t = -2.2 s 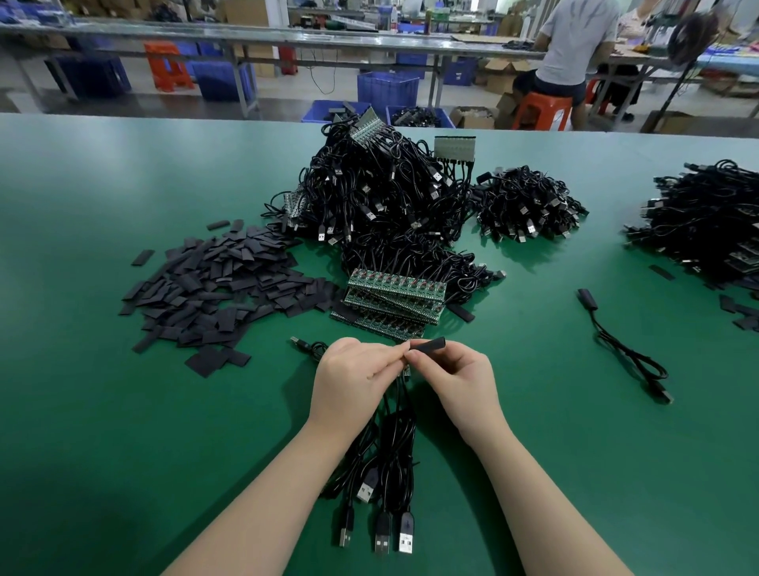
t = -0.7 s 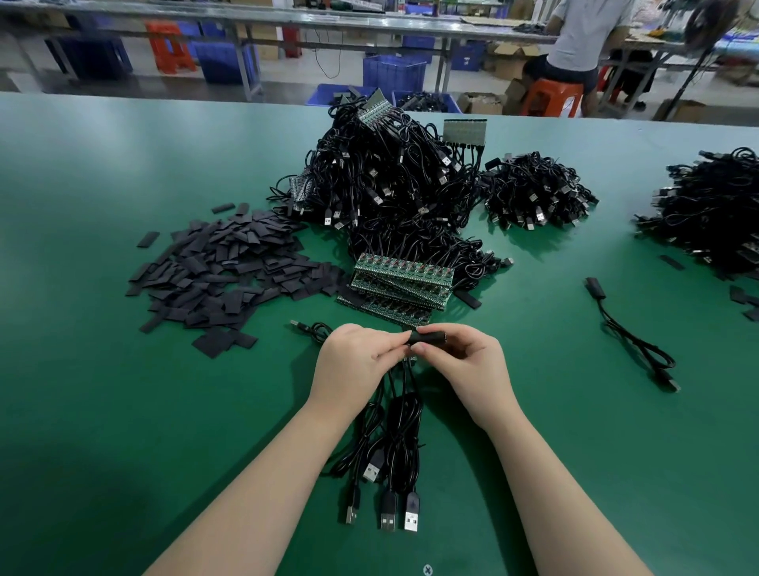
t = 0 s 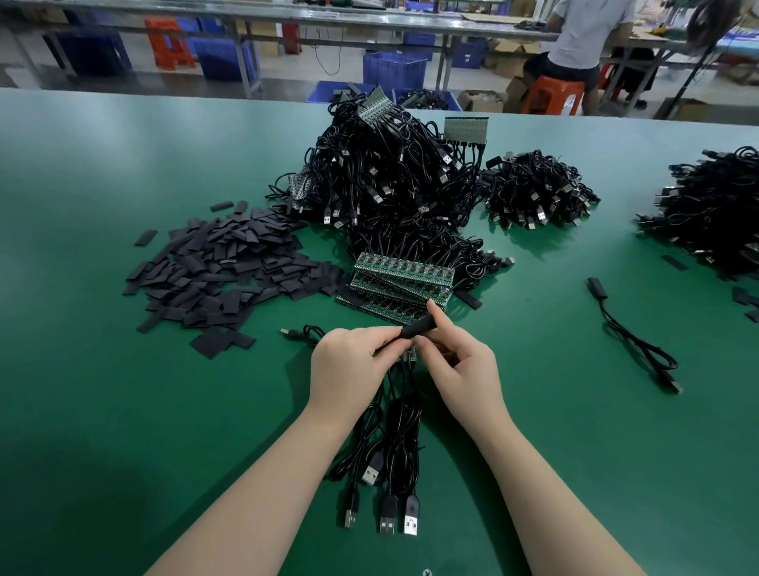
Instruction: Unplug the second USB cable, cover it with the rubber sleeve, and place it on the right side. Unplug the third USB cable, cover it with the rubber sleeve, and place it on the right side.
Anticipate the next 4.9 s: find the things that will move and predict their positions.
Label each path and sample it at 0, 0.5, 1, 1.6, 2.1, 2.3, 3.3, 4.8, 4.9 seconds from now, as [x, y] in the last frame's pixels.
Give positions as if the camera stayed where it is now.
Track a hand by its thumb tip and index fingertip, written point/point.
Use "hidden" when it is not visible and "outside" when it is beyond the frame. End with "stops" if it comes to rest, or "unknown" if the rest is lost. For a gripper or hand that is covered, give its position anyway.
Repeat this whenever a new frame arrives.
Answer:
black USB cable: [313, 335] [320, 340] [391, 343] [573, 310] [613, 309] [639, 347] stops
black rubber sleeve: [417, 327] [437, 327] [457, 317] [561, 294] [605, 291] stops
black USB cable: [408, 443] [408, 443] [408, 443] [408, 443] [408, 443] [408, 443] [414, 466] [416, 444] [416, 444]
black USB cable: [394, 450] [394, 450] [394, 450] [394, 450] [394, 450] [394, 450] [398, 473] [400, 449] [399, 448]
circuit board strip with cables: [379, 425] [379, 425] [379, 425] [379, 425] [379, 425] [379, 425] [381, 442] [381, 418] [380, 418]
left hand: [405, 339]/[403, 327] [409, 343]/[410, 319] [406, 335]/[410, 328] [396, 322]/[404, 304] [395, 320]/[406, 307] [383, 316]/[393, 301] [408, 339]/[401, 321] [408, 336]/[410, 326] [407, 337]/[407, 330]
right hand: [417, 342]/[427, 300] [415, 336]/[413, 343] [420, 334]/[411, 333] [577, 305]/[590, 315] [612, 316]/[621, 315] [543, 295]/[550, 291] [411, 357]/[417, 344] [404, 330]/[409, 326] [407, 330]/[410, 328]

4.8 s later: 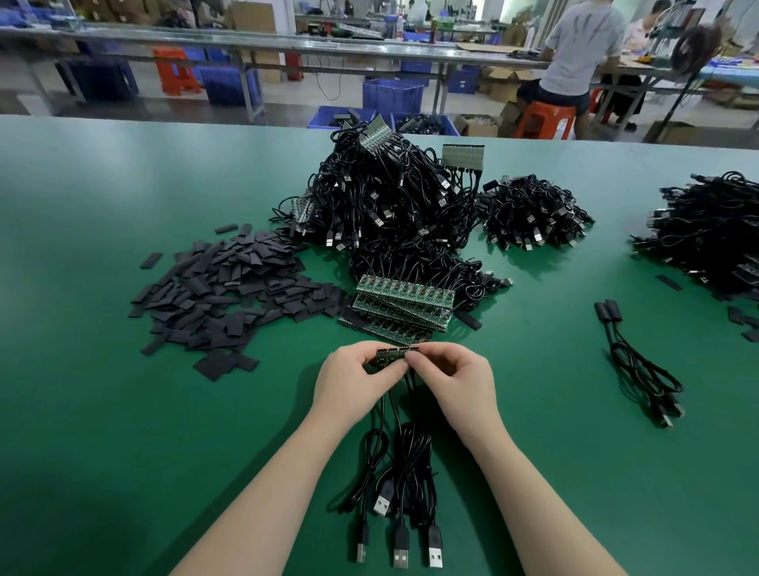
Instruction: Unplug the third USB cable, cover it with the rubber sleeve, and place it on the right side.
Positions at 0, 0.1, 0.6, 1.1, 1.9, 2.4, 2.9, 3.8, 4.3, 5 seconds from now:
black USB cable: [420, 468] [419, 468] [420, 470] [420, 454] [413, 302] [314, 352] [324, 368] [303, 361] [305, 362] [300, 366]
black rubber sleeve: hidden hidden hidden hidden hidden hidden [281, 281] [389, 360] [397, 366] [418, 350]
black USB cable: [403, 473] [402, 472] [403, 475] [403, 468] [433, 464] [413, 467] stops
circuit board strip with cables: [384, 442] [384, 442] [383, 445] [384, 442] [371, 464] [389, 447] stops
left hand: [410, 359]/[411, 348] [409, 359]/[408, 351] [405, 362]/[404, 363] [406, 358]/[402, 344] [443, 401]/[428, 414] [396, 336]/[412, 341] [277, 279]/[277, 275] [413, 355]/[415, 356] [426, 367]/[428, 354] [402, 355]/[411, 338]
right hand: [406, 351]/[411, 348] [408, 352]/[411, 350] [407, 356]/[411, 360] [438, 342]/[440, 349] [532, 222]/[535, 227] [422, 350]/[425, 345] [400, 363]/[405, 357] [405, 375]/[402, 350] [410, 366]/[409, 348] [427, 348]/[427, 342]

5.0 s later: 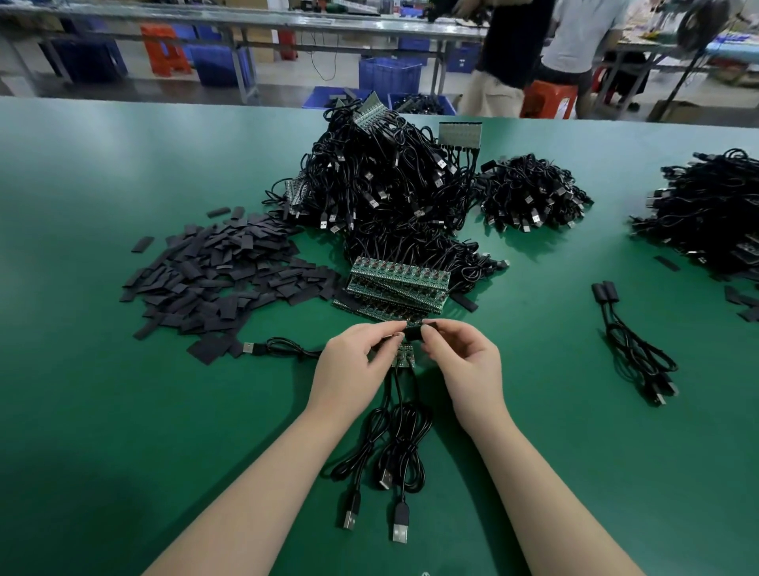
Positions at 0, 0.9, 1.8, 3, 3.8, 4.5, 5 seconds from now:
black USB cable: [293, 348] [295, 348] [306, 351] [311, 349] stops
black rubber sleeve: [413, 331] [422, 332] [434, 328] [434, 330] [431, 328] [430, 329] [425, 331]
left hand: [398, 337]/[406, 320] [399, 343]/[408, 329] [399, 339]/[405, 314] [413, 349]/[411, 322] [403, 341]/[402, 327] stops
right hand: [422, 329]/[422, 324] [409, 339]/[411, 332] [420, 333]/[424, 326] [418, 336]/[424, 328] [419, 333]/[413, 326] [416, 336]/[411, 340] [412, 336]/[408, 334]

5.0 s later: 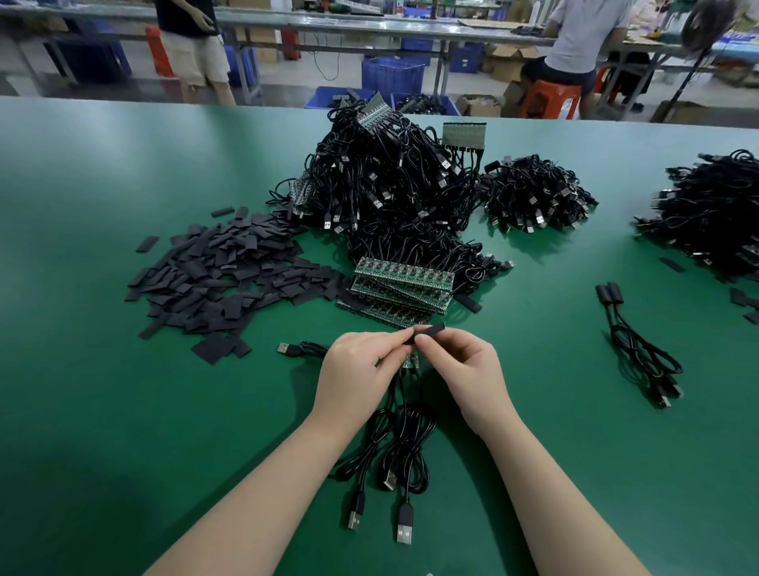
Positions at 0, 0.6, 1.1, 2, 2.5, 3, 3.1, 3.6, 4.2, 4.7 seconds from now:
black USB cable: [317, 350] [319, 350] [319, 351] [317, 349] [316, 347] [320, 348] [319, 349] [316, 351] [389, 356] [580, 270]
black rubber sleeve: [429, 331] [436, 331] [436, 331] [432, 332] [436, 334] [429, 334] [428, 333] [425, 329] [462, 320] [572, 236]
left hand: [406, 346]/[411, 328] [405, 345]/[408, 330] [405, 343]/[409, 330] [398, 342]/[407, 328] [401, 342]/[406, 328] [401, 347]/[405, 328] [400, 344]/[404, 326] [403, 346]/[405, 328] [409, 349]/[414, 338] [411, 339]/[416, 311]
right hand: [416, 337]/[412, 335] [416, 340]/[413, 335] [416, 339]/[411, 333] [411, 342]/[412, 328] [420, 338]/[420, 327] [415, 342]/[412, 330] [414, 340]/[415, 320] [417, 339]/[433, 300] [418, 337]/[409, 341] [577, 278]/[565, 287]

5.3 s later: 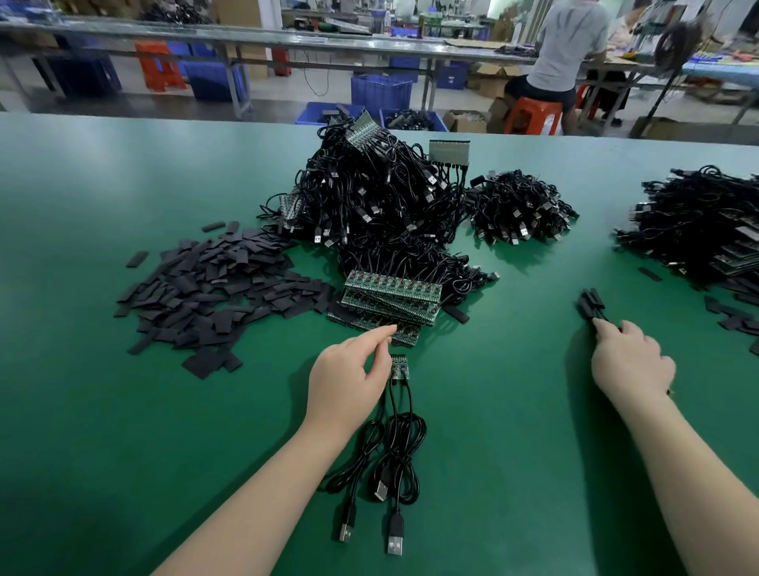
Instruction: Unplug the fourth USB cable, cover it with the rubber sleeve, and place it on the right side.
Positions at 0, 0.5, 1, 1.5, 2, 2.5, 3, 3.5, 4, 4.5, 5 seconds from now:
black USB cable: [601, 323] [627, 359] stops
black USB cable: [403, 457] [403, 457] [402, 463] [405, 471] [405, 476] [403, 465] [404, 456] [404, 456] [401, 448] [477, 357] [340, 367]
left hand: [385, 344]/[396, 326] [371, 355]/[381, 348] [380, 350]/[389, 340] [384, 354]/[395, 340] [395, 349]/[399, 341] [393, 342]/[394, 341] [394, 355]/[389, 352] [395, 350]/[392, 357] [390, 345]/[388, 356] [389, 348]/[388, 335] [215, 306]/[215, 284]
right hand: [615, 346]/[604, 322] [385, 369]/[394, 352] [388, 376]/[399, 359] [395, 368]/[403, 341] [393, 382]/[409, 360] [397, 356]/[393, 343] [403, 348]/[409, 345] [399, 346]/[405, 345] [408, 336]/[411, 348] [525, 260]/[527, 261] [421, 314]/[421, 317]

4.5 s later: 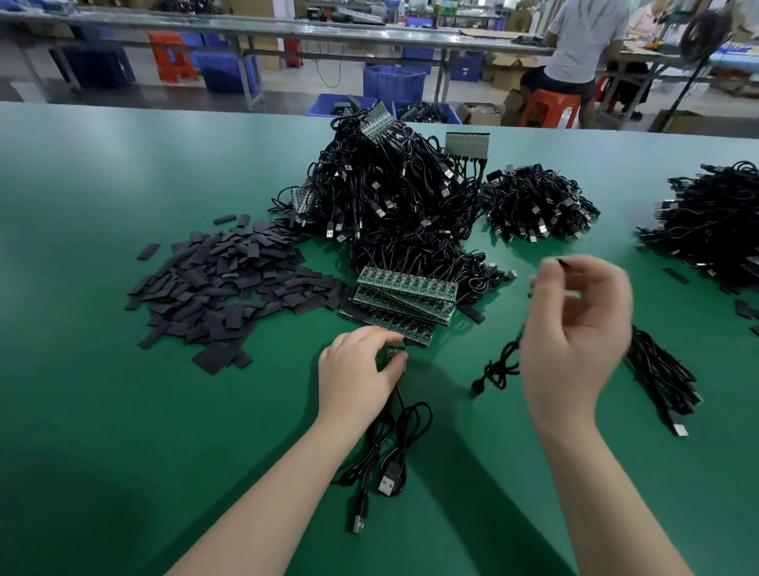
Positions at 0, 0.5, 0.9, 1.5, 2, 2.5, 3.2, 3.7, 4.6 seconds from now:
black USB cable: [504, 366] [355, 367] [321, 382] [323, 382] [326, 382] [309, 375] stops
black rubber sleeve: hidden hidden hidden hidden [330, 290] [410, 342] [414, 346] [431, 340] [437, 349]
left hand: [402, 348]/[402, 334] [226, 301]/[227, 279] [293, 278]/[300, 263] [297, 282]/[298, 275] [327, 298]/[329, 276] [406, 353]/[421, 333] [408, 358]/[413, 328] [410, 361]/[412, 329] [412, 368]/[419, 348]
right hand: [555, 261]/[558, 262] [438, 313]/[437, 317] [399, 350]/[410, 346] [400, 351]/[408, 349] [401, 351]/[409, 350] [415, 359]/[414, 348] [410, 355]/[415, 336] [429, 342]/[434, 331] [419, 353]/[428, 338]

